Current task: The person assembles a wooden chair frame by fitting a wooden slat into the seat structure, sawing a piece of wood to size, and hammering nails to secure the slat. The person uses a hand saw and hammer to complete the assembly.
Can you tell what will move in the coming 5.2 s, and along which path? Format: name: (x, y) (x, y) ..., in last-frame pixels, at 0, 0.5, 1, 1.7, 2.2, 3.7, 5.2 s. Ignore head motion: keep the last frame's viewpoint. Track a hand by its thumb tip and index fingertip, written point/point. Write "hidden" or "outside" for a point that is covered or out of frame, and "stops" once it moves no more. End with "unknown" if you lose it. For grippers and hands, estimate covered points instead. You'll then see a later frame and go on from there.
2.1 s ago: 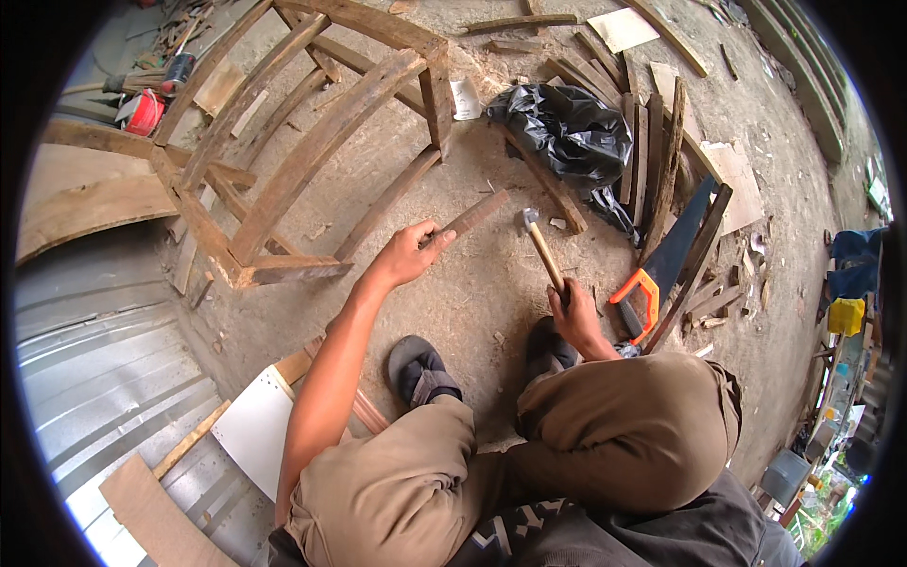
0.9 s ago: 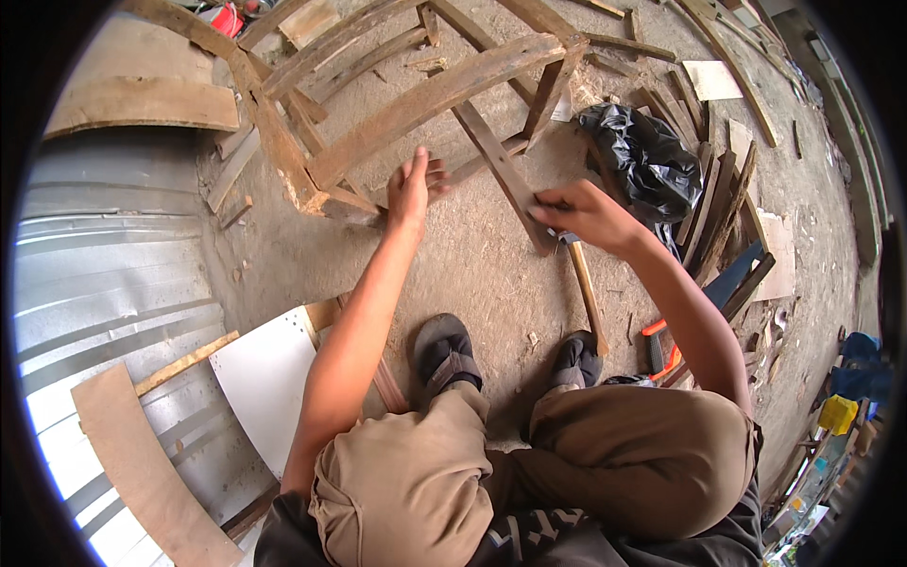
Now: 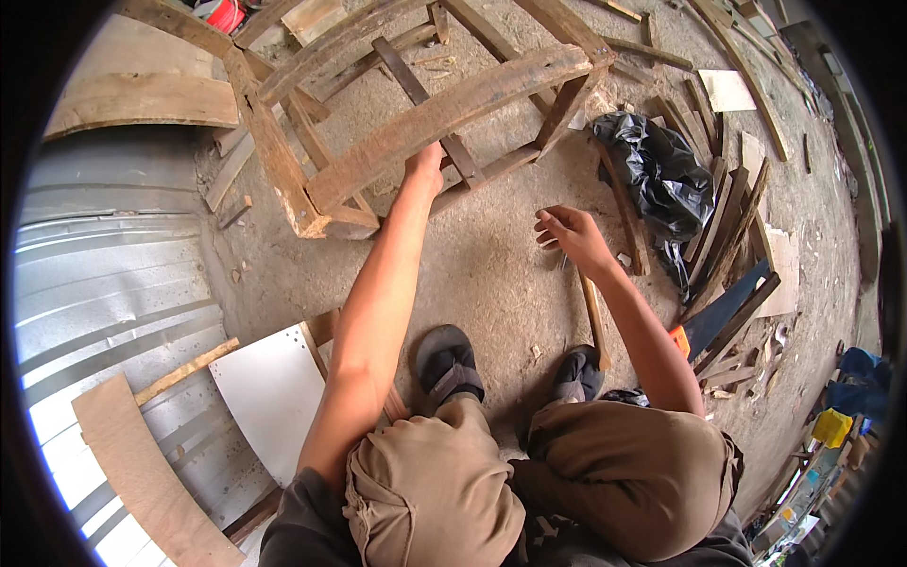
claw hammer with wooden handle: (591, 305) (591, 305) (591, 305) (591, 305) (591, 305) (516, 211) (547, 244)
left hand: (442, 121)/(445, 118) (446, 120)/(453, 121) (450, 126)/(462, 137) (448, 124)/(465, 138) (445, 126)/(465, 145) (446, 129)/(453, 137) (441, 119)/(464, 125)
right hand: (543, 212)/(538, 217) (512, 186)/(507, 197) (483, 181)/(484, 183) (486, 178)/(486, 181) (484, 179)/(482, 181) (524, 235)/(529, 222) (541, 265)/(547, 257)

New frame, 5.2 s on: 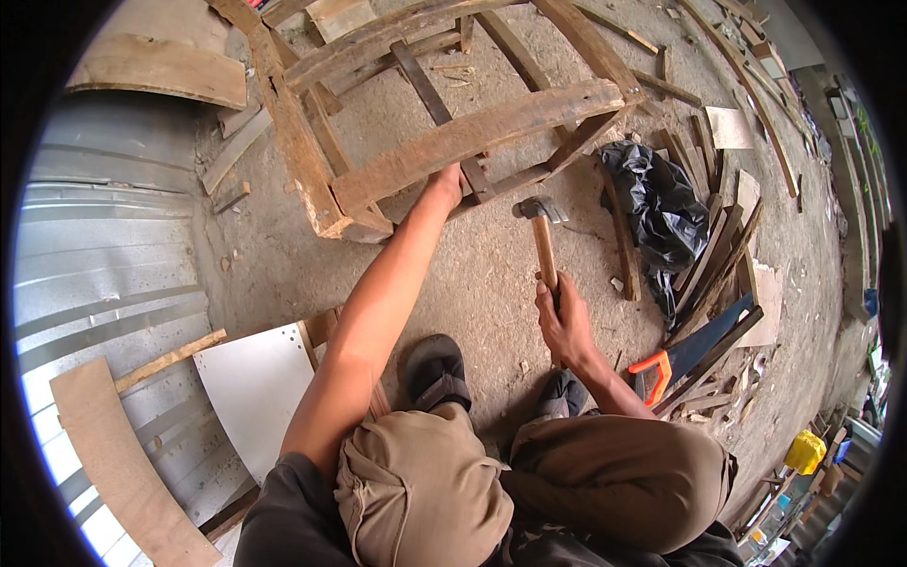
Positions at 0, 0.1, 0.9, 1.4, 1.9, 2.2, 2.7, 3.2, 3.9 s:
claw hammer with wooden handle: (547, 264) (551, 265) (533, 236) (523, 248) (541, 243) (538, 242) (538, 253) (528, 244) (540, 248)
right hand: (539, 284)/(544, 277) (543, 286)/(545, 278) (533, 262)/(538, 237) (530, 274)/(534, 249) (531, 272)/(537, 252) (532, 276)/(534, 260) (532, 278)/(536, 266) (531, 275)/(534, 262) (544, 275)/(542, 271)

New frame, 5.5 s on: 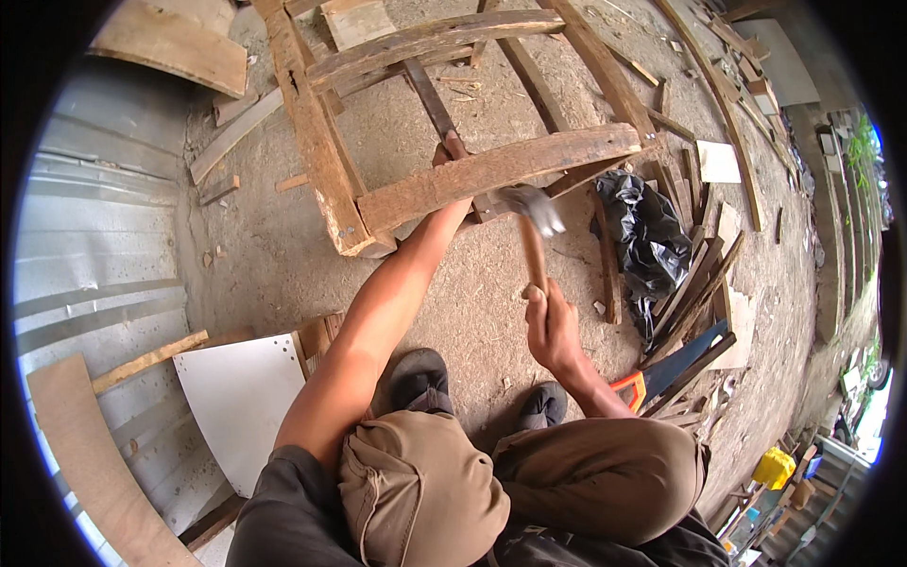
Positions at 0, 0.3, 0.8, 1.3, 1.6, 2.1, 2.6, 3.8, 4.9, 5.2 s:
claw hammer with wooden handle: (536, 264) (545, 266) (546, 257) (522, 265) (511, 277) (516, 282) (533, 261) (546, 268) (537, 273) (536, 269)
right hand: (527, 290)/(531, 295) (527, 290)/(532, 291) (535, 287)/(537, 293) (520, 289)/(523, 294) (524, 308)/(520, 294) (519, 310)/(517, 309) (534, 295)/(529, 308) (535, 301)/(532, 309) (531, 294)/(531, 310) (544, 291)/(539, 314)

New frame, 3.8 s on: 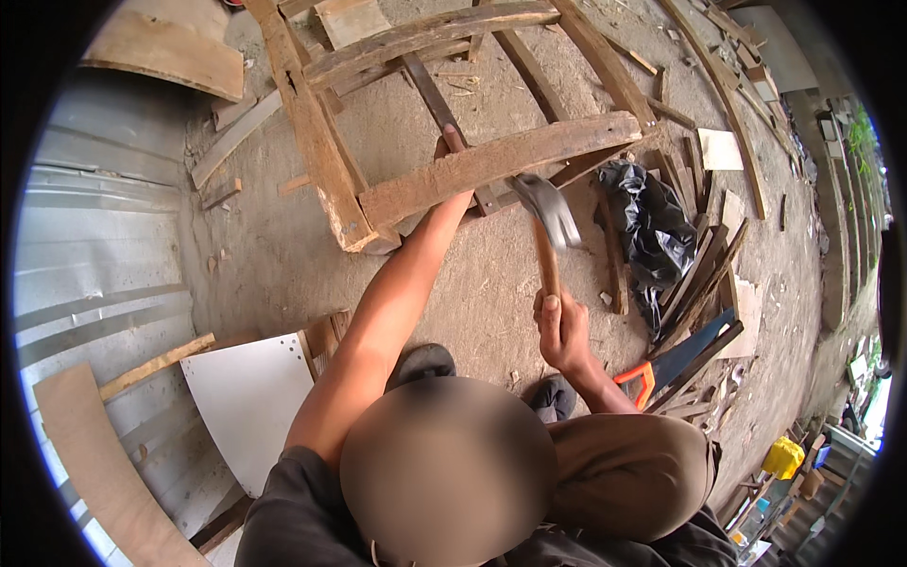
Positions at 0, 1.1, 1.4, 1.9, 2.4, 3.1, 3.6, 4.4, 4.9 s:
claw hammer with wooden handle: (547, 264) (538, 268) (537, 264) (534, 271) (539, 265) (566, 310) stops
dark wooden slat: (446, 122) (440, 123) (452, 126) (438, 124) (426, 125) (495, 135) (495, 135) (495, 135) hidden
wooden chair frame: (439, 113) (439, 113) (439, 113) (439, 113) (439, 113) (439, 113) (477, 67) (468, 69) (516, 62)
left hand: (445, 131)/(454, 144) (459, 139)/(454, 149) (457, 135)/(462, 151) (444, 135)/(448, 147) (435, 140)/(438, 142) (564, 259)/(537, 213) (336, 109)/(340, 137) (280, 67)/(259, 69) (314, 67)/(324, 76)
right hand: (537, 297)/(535, 305) (533, 290)/(534, 306) (546, 286)/(543, 310) (532, 291)/(532, 312) (536, 293)/(532, 314) (622, 60)/(637, 66) (588, 74)/(591, 110) (662, 67)/(676, 68) (675, 53)/(701, 47)

